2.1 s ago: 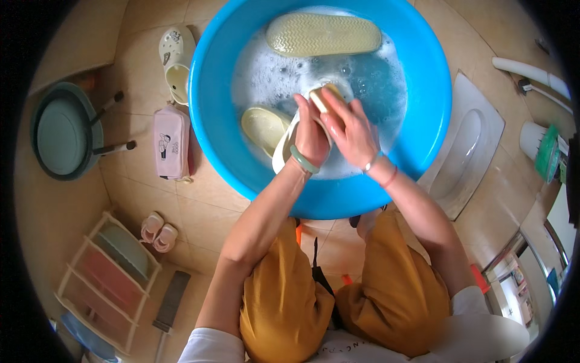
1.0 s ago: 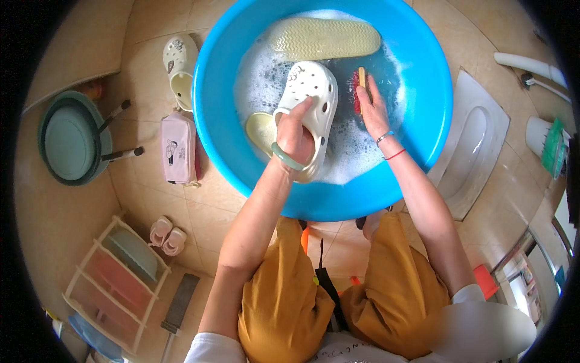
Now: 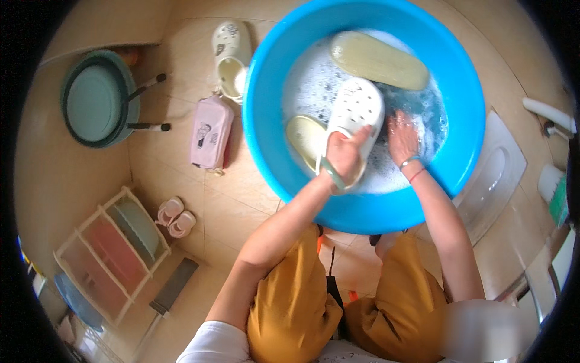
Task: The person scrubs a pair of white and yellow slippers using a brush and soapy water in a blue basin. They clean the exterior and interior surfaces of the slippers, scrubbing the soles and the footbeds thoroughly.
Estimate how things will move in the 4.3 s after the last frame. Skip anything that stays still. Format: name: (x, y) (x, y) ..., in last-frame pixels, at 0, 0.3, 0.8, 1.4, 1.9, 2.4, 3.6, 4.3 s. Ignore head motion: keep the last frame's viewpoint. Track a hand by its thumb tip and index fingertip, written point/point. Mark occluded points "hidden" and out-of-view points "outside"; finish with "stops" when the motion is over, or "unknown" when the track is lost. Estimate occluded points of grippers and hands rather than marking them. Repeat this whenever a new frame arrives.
wooden scrub brush with red bristles: (396, 153) (380, 174) stops
brown bear shoe charm: hidden hidden hidden hidden (398, 129) (390, 127) (377, 133) (375, 137)
left hand: (369, 127)/(370, 118) (367, 133)/(369, 128) (363, 133)/(360, 120) (355, 131)/(350, 114) (364, 139)/(361, 121) (369, 140)/(368, 122) (366, 152)/(362, 127) (370, 156)/(366, 135)
right hand: (391, 124)/(391, 117) (387, 140)/(387, 130) (367, 151)/(362, 137) (355, 142)/(352, 138) (407, 128)/(395, 116) (391, 130)/(384, 117) (386, 132)/(380, 128) (382, 137)/(384, 132)

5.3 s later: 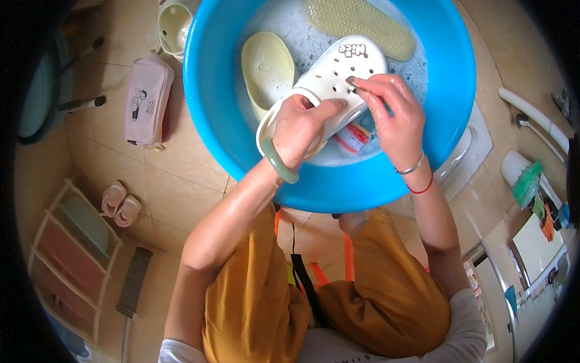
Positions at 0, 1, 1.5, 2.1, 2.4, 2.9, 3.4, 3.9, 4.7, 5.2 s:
white clog with charms: (324, 89) (309, 94) (309, 90) (309, 92) (319, 93) (317, 97) (322, 101) (320, 97) (335, 115) (332, 124)
wooden scrub brush with red bristles: (352, 137) (352, 137) (352, 137) (352, 137) (352, 137) (352, 137) (372, 107) (387, 86) (373, 59) (368, 66)
brown bear shoe charm: (353, 83) (337, 85) (335, 81) (333, 81) (346, 96) (340, 101) (326, 86) (324, 82) (338, 87) (335, 98)
left hand: (342, 105)/(344, 91) (331, 105)/(332, 101) (333, 96)/(333, 98) (334, 86)/(332, 80) (349, 101)/(342, 87) (340, 102)/(335, 90) (325, 84)/(332, 77) (324, 79)/(325, 76) (335, 82)/(344, 78) (333, 94)/(343, 89)
right hand: (363, 93)/(360, 85) (352, 93)/(348, 90) (345, 94)/(343, 90) (348, 114)/(340, 89) (359, 100)/(382, 66) (356, 94)/(373, 58) (324, 109)/(332, 91) (367, 94)/(380, 80) (363, 68)/(375, 44) (355, 78)/(367, 53)

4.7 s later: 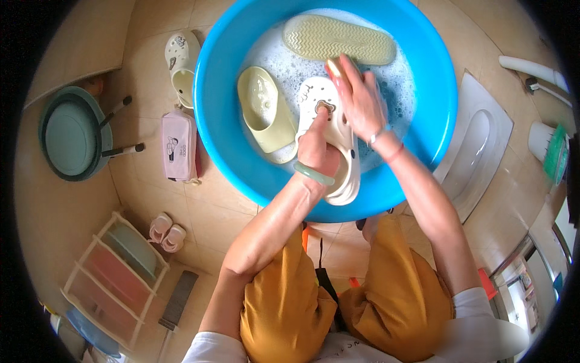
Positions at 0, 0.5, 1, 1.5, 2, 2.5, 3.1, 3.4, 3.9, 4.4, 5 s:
white clog with charms: (328, 134) (328, 142) (333, 148) (340, 151) (338, 148) (318, 138) (315, 134) (314, 136) (292, 145) (292, 164) (315, 161)
wooden scrub brush with red bristles: (339, 77) (338, 84) (342, 85) (348, 82) (358, 80) (376, 83) (355, 133) (389, 113) (340, 150) (347, 150) (396, 111)
brown bear shoe charm: (324, 109) (326, 119) (327, 122) (331, 124) (343, 132) (350, 136) (353, 144) (356, 148) hidden hidden hidden
left hand: (319, 106)/(329, 99) (322, 116)/(333, 109) (320, 118)/(334, 113) (321, 121)/(333, 114) (340, 130)/(343, 120) (351, 143)/(347, 125) (344, 153)/(350, 137) (344, 132)/(357, 117) (333, 164)/(335, 149) (341, 174)/(336, 151) (352, 169)/(347, 153)
right hand: (339, 86)/(346, 61) (336, 97)/(342, 71) (339, 97)/(345, 71) (339, 98)/(343, 71) (354, 89)/(357, 66) (362, 94)/(369, 69) (343, 146)/(346, 113) (368, 126)/(378, 93) (327, 161)/(333, 119) (336, 162)/(340, 123) (364, 121)/(368, 97)

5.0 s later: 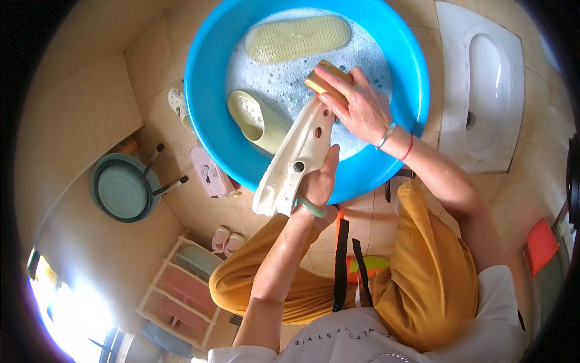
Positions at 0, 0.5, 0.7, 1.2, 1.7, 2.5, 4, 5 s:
white clog with charms: (297, 154) (288, 155) (282, 160) (281, 174) (292, 165) (280, 176) (270, 168) (301, 149)
wooden scrub brush with red bristles: (331, 85) (327, 81) (281, 163) (290, 136) (323, 88) (286, 149) (281, 140) (316, 70)
left hand: (334, 150)/(327, 136) (330, 154)/(323, 143) (324, 159)/(313, 146) (325, 163)/(316, 149) (330, 162)/(317, 145) (326, 161)/(316, 147) (246, 161)/(274, 132) (273, 156)/(298, 129)
right hand: (319, 105)/(314, 81) (319, 97)/(312, 71) (285, 172)/(266, 145) (295, 156)/(277, 132) (312, 112)/(302, 84) (294, 159)/(278, 132) (285, 152)/(276, 124) (316, 94)/(300, 63)

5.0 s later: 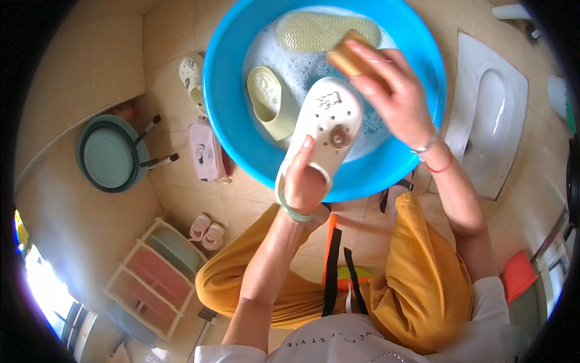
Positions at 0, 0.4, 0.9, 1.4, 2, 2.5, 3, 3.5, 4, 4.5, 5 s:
white clog with charms: (322, 136) (323, 154) (329, 137) (324, 134) (303, 136) (298, 131) (319, 140) (323, 145) (311, 144) (320, 143) (304, 136)
wooden scrub brush with red bristles: (359, 62) (356, 91) (358, 66) (348, 57) (330, 88) (326, 81) (334, 52) (313, 59) (301, 71) (308, 54) (310, 59)
brown bear shoe charm: (340, 136) (337, 165) (327, 146) (334, 123) (305, 114) (322, 119) (303, 114) (301, 124) (283, 123) (295, 123) (285, 124)
left hand: (295, 137)/(320, 118) (314, 165)/(329, 142) (290, 139)/(316, 115) (286, 130)/(319, 106) (250, 124)/(299, 94) (263, 127)/(299, 98) (273, 118)/(311, 96) (290, 132)/(309, 111) (277, 131)/(295, 108) (285, 133)/(300, 109) (275, 129)/(296, 105)
right hand: (353, 85)/(346, 52) (354, 113)/(341, 84) (356, 86)/(346, 48) (337, 80)/(338, 50) (321, 123)/(318, 86) (316, 111)/(312, 73) (327, 76)/(330, 40) (310, 95)/(307, 62) (304, 93)/(299, 61) (305, 72)/(306, 40) (308, 94)/(297, 55)

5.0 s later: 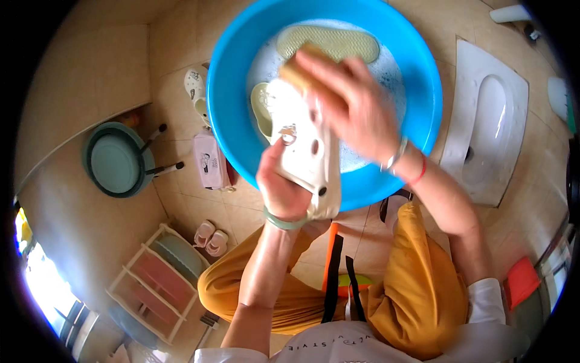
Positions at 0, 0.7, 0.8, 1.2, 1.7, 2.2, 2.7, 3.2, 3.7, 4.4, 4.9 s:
white clog with charms: (305, 147) (304, 128) (303, 129) (339, 168) (341, 157) (333, 149) (338, 151) (297, 118) (323, 134) (322, 133) (319, 148)
wooden scrub brush with red bristles: (310, 74) (368, 145) (368, 145) (314, 88) (328, 78) (346, 98) (310, 87) (303, 113) (349, 79) (359, 76) (340, 94)
brown bear shoe charm: (287, 135) hidden hidden hidden hidden hidden hidden hidden (301, 155) (316, 155) (308, 150)
left hand: (277, 140)/(299, 117) (294, 126)/(302, 122) (290, 126)/(300, 121) (303, 134)/(319, 144) (331, 144)/(331, 146) (336, 140)/(323, 126) (349, 143)/(331, 114) (318, 133)/(302, 103) (345, 122)/(352, 114) (339, 103)/(342, 99) (337, 113)/(319, 103)
right hand: (308, 108)/(297, 71) (366, 173)/(356, 128) (365, 172)/(354, 129) (314, 111)/(309, 82) (324, 75)/(319, 59) (340, 103)/(347, 86) (309, 103)/(307, 77) (304, 125)/(297, 92) (353, 65)/(344, 55) (357, 83)/(361, 68) (342, 102)/(339, 78)

